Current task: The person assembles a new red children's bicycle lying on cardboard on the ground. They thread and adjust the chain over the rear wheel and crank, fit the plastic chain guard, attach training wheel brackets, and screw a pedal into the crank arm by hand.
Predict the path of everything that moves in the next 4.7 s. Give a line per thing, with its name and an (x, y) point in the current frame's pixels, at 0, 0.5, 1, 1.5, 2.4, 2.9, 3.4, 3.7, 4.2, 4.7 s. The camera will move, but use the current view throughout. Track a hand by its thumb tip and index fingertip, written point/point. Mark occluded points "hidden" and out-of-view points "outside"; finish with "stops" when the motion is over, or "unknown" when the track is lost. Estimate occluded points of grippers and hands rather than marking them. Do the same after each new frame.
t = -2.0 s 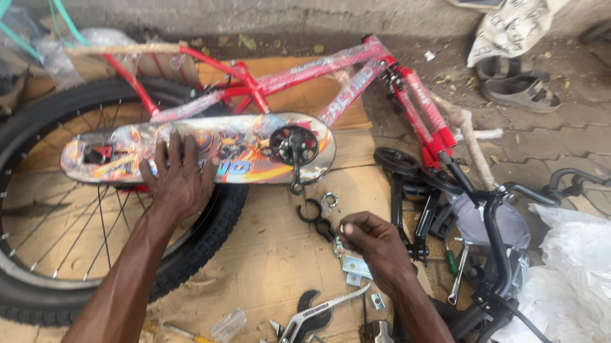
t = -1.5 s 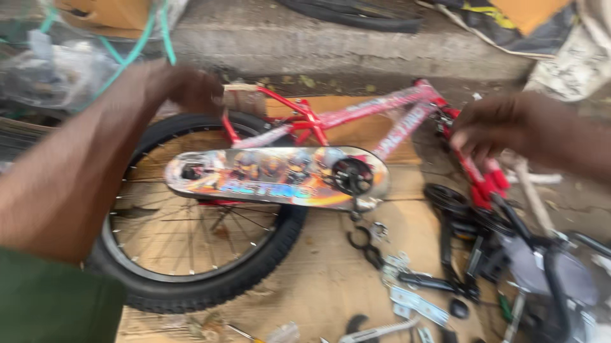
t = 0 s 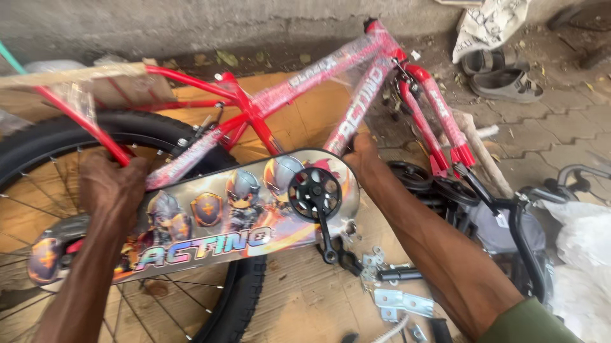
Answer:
red children's bicycle: (260, 126) (275, 116) (312, 96) (334, 100) (316, 111) (318, 105) (314, 100) (319, 108) (324, 119) (320, 121)
printed plastic chain guard: (202, 221) (222, 242) (241, 270) (217, 260) (253, 252) (226, 277) (242, 272) (240, 265) (251, 263) (234, 268)
left hand: (146, 164)/(140, 166) (135, 168)/(120, 168) (79, 237)/(49, 222) (136, 214)/(85, 194) (114, 279)/(133, 262) (351, 198)/(353, 173) (352, 210)/(357, 184) (365, 205)/(363, 179) (378, 201)/(361, 188) (370, 205)/(360, 180)
right hand: (351, 107)/(343, 114) (367, 129)/(358, 124) (412, 95)/(396, 93) (396, 114)/(391, 112) (388, 119)/(382, 112) (390, 119)/(382, 112) (386, 114)/(379, 108) (395, 118)/(386, 110) (401, 125)/(393, 117) (400, 125)/(394, 122)

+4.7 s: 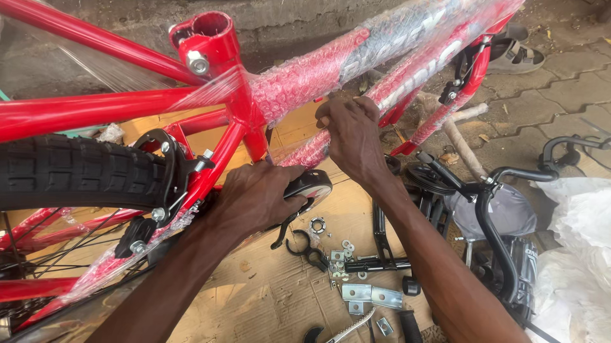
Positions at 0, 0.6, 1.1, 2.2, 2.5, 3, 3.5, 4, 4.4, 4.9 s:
printed plastic chain guard: (153, 272) (159, 258) (167, 257) (147, 268) (140, 274) (133, 281) (208, 253) (216, 257) (216, 259) (203, 271)
silver groove-joint pliers: (348, 331) (348, 331) (348, 331) (348, 331) (348, 331) (348, 331) outside (371, 271) (462, 229) (454, 212)
left hand: (304, 202)/(297, 178) (303, 203)/(296, 181) (301, 206)/(295, 185) (301, 204)/(304, 178) (300, 202)/(299, 182) (299, 200)/(289, 182) (296, 226)/(292, 192) (307, 235)/(303, 196) (307, 238)/(305, 198) (299, 242)/(297, 211)
right hand: (330, 119)/(322, 117) (325, 118)/(320, 115) (317, 133)/(312, 129) (333, 287)/(331, 282) (346, 261)/(340, 256) outside/(309, 323) outside (368, 307)/(350, 287) (461, 258)/(450, 213) (451, 253)/(442, 200)

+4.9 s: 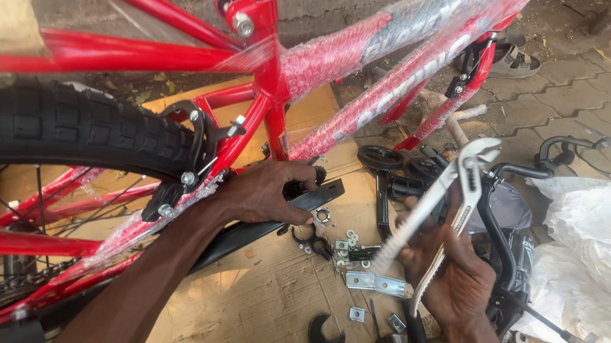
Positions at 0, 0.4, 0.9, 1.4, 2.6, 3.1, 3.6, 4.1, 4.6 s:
printed plastic chain guard: (215, 248) (210, 251) (214, 250) (215, 253) (223, 236) (202, 267) (218, 243) (226, 236) (139, 283)
silver groove-joint pliers: (453, 200) (385, 217) (384, 177) (383, 185) (396, 193) (439, 236) (319, 327) (307, 323) (307, 323)
left hand: (307, 223)/(305, 196) (308, 228)/(307, 198) (305, 229)/(305, 197) (305, 233)/(308, 201) (299, 197)/(299, 176) (307, 209)/(310, 178) (314, 184)/(306, 165) (316, 181)/(309, 166) (318, 184)/(306, 174)
right hand: (451, 234)/(444, 187) (388, 221)/(380, 232) (384, 176)/(380, 203) (375, 188)/(374, 202) (419, 224)/(400, 220) (458, 284)/(423, 223) (329, 328)/(325, 314) (340, 188)/(346, 178) (316, 256)/(311, 247)

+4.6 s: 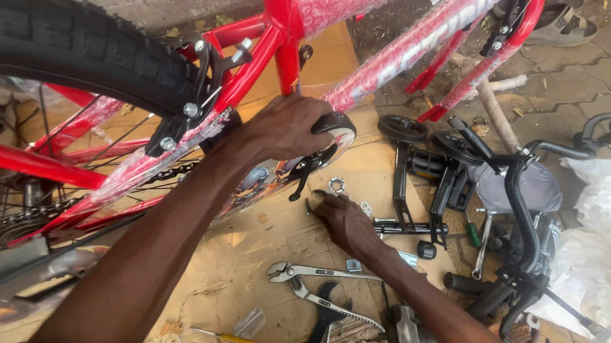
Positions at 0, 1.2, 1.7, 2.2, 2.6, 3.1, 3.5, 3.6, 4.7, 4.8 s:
red children's bicycle: (285, 43) (291, 47) (288, 52) (290, 59) (290, 62) (291, 56) (293, 54) (292, 54) (291, 61) (292, 64)
printed plastic chain guard: (143, 224) (164, 211) (158, 209) (156, 214) (157, 215) (159, 213) (162, 216) (161, 215) (174, 214) (177, 214)
small silver screw: hidden hidden hidden hidden hidden hidden (338, 215) (340, 213) (352, 128) (349, 127)
left hand: (328, 140)/(316, 129) (325, 139)/(317, 125) (327, 143)/(325, 128) (330, 146)/(327, 130) (330, 147)/(325, 133) (328, 146)/(329, 131) (329, 148)/(326, 134) stops
right hand: (322, 218)/(318, 209) (316, 219)/(305, 207) (322, 216)/(311, 207) (317, 214)/(309, 205) (321, 224)/(312, 214) (318, 219)/(318, 214) (340, 214)/(338, 210) (343, 213)/(341, 207) (356, 130)/(351, 124) (356, 129)/(349, 119)

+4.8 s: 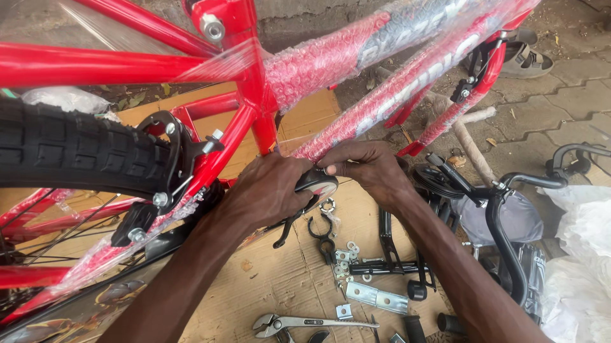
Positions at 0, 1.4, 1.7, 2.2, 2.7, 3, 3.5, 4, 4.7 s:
red children's bicycle: (262, 114) (271, 111) (271, 109) (272, 109) (273, 110) (272, 109) stops
left hand: (310, 195)/(303, 182) (311, 193)/(305, 172) stops
right hand: (330, 171)/(323, 161) (333, 168)/(327, 157) (335, 168)/(326, 157) (333, 166)/(326, 157) (332, 164)/(323, 156) (330, 166)/(318, 157) (329, 165)/(323, 156) (322, 154)/(336, 161) (322, 152)/(332, 157)

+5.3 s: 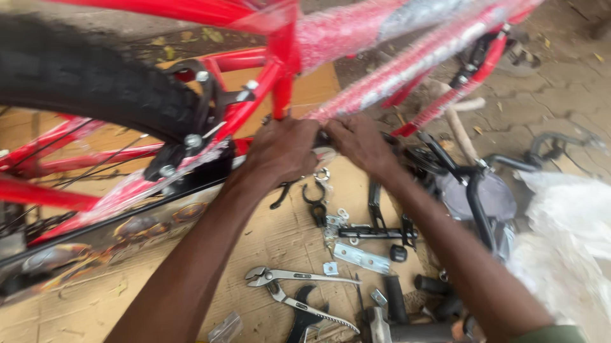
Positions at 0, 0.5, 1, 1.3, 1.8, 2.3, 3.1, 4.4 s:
red children's bicycle: (281, 76) (287, 78) (286, 77) (283, 72) (279, 73) (282, 72) (284, 75) (291, 67)
printed plastic chain guard: (167, 221) (155, 220) (153, 219) (158, 221) (161, 221) (160, 221) (161, 221) (173, 212)
green and yellow screwdriver: hidden outside (297, 304) (478, 134) (444, 71) (443, 69) (442, 61) (442, 48)
left hand: (313, 156)/(305, 143) (309, 145)/(315, 135) (315, 157)/(323, 129) (317, 158)/(329, 123) (316, 160)/(334, 124) (317, 161)/(330, 126) (316, 159)/(329, 129) (325, 151)/(335, 126)
right hand: (330, 126)/(334, 138) (290, 312)/(293, 305) (333, 302)/(319, 288) (502, 119)/(509, 114) (497, 33)/outside (485, 30)/(537, 4) (468, 24)/outside (469, 46)/(461, 29)

